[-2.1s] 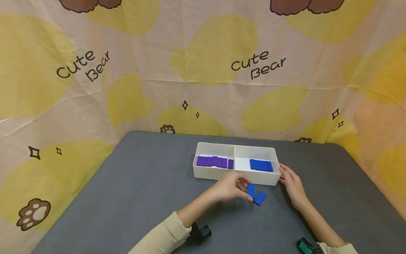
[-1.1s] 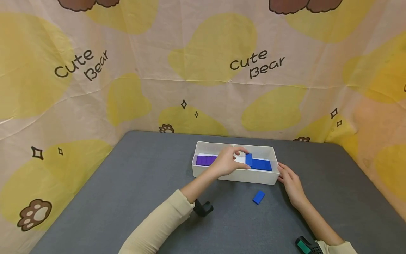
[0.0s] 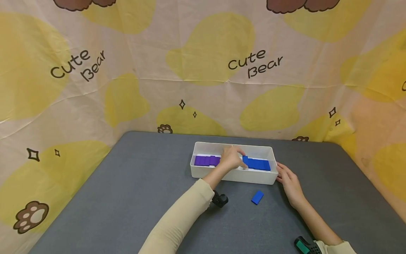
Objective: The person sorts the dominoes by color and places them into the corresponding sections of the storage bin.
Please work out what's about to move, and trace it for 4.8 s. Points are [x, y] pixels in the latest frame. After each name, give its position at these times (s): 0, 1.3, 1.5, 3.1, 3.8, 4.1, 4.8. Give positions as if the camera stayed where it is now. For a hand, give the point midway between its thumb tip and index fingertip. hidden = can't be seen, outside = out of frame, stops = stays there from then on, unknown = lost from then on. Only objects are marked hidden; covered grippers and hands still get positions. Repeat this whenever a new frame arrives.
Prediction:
left hand: [245, 162] [242, 162] [239, 162] [252, 160] [263, 191] [258, 195] [256, 198]

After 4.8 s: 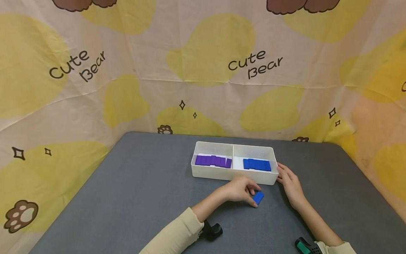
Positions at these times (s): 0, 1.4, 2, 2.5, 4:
blue domino: [258, 198] [262, 192] [262, 180] [255, 167] [242, 161]
left hand: [257, 199] [261, 194] [261, 183] [254, 169] [241, 162]

